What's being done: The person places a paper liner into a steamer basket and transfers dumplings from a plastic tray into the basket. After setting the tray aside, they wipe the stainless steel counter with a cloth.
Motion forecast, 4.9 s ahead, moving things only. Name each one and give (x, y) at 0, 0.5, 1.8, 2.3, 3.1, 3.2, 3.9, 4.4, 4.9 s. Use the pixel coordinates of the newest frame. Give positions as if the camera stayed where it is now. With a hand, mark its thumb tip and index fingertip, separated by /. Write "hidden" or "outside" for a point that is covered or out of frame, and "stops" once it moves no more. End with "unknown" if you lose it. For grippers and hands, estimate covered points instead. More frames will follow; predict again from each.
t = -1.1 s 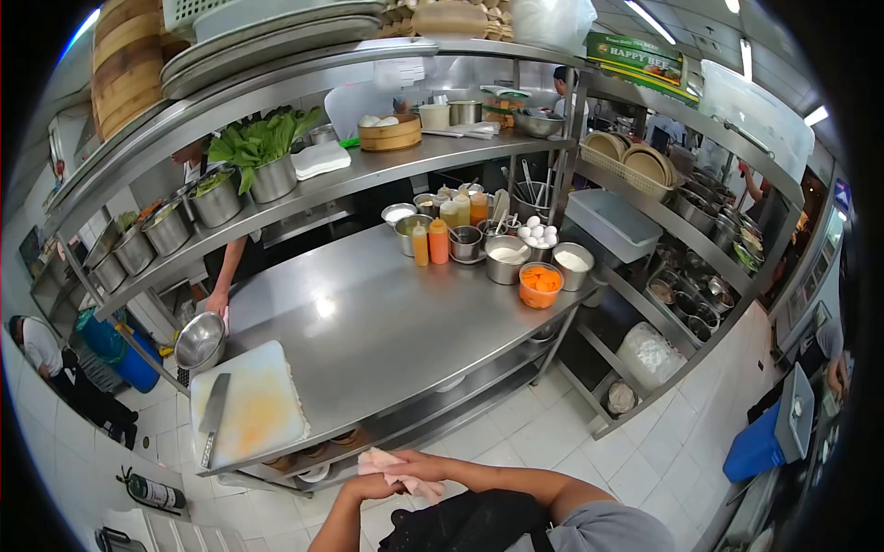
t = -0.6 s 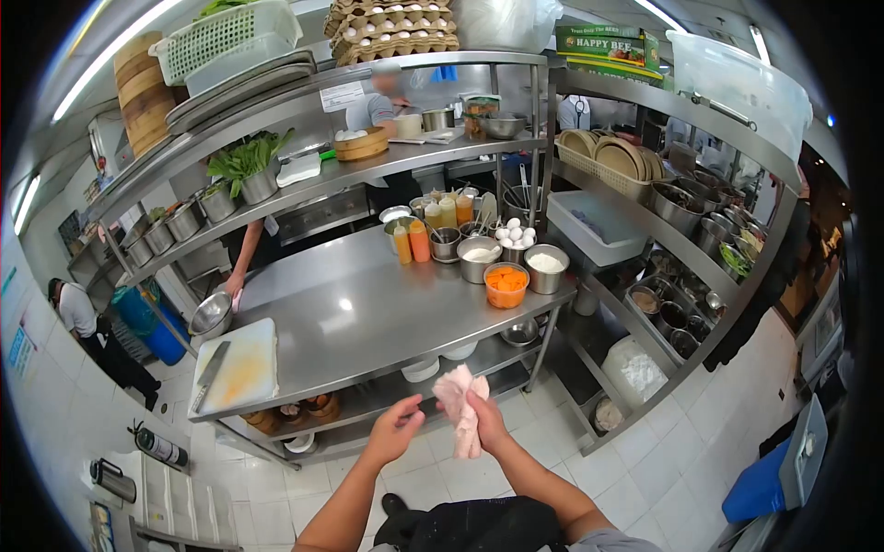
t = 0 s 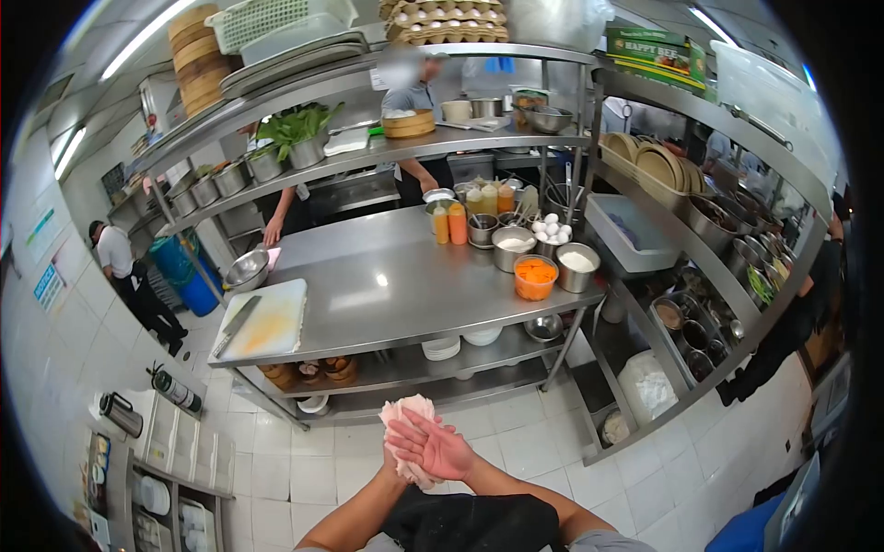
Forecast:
pink cloth: (412, 435) (388, 431) (323, 316) (461, 291) stops
left hand: (393, 408)/(433, 405) (358, 411)/(391, 413) (285, 290)/(297, 280) (453, 367)/(450, 360) (394, 370)/(388, 367) (386, 372)/(382, 374) (373, 371)/(365, 381) (553, 399)/(533, 400) (310, 551)/(303, 546)
right hand: (429, 418)/(403, 408) (399, 434)/(378, 421) (504, 514)/(507, 517) (541, 523)/(548, 521) (525, 413)/(531, 415) (519, 404)/(523, 406) (565, 497)/(567, 509) outside (561, 403)/(562, 407)

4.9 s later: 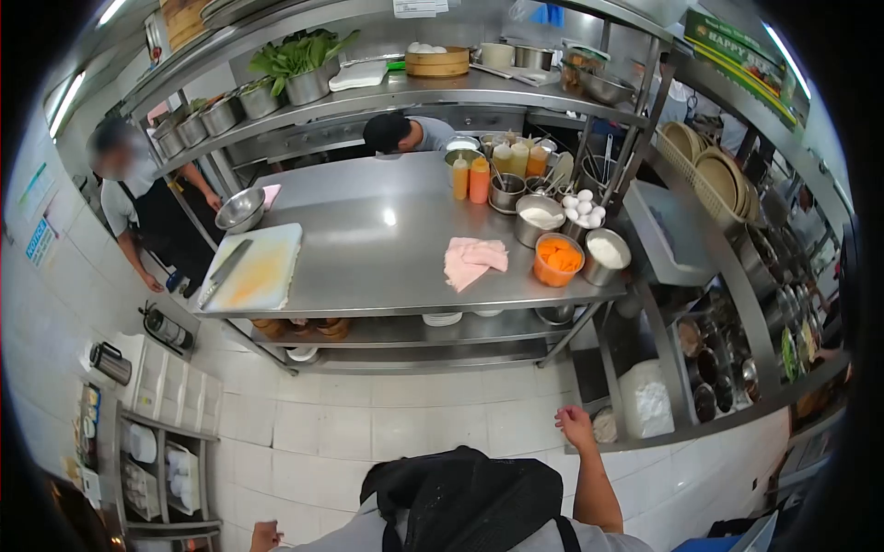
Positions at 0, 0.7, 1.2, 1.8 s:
left hand: (284, 520)/(278, 514) (396, 532)/(399, 536) (327, 322)/(324, 324) (512, 356)/(511, 344)
right hand: (559, 408)/(558, 411) (513, 306)/(517, 308) (561, 476)/(562, 483) (530, 551)/outside

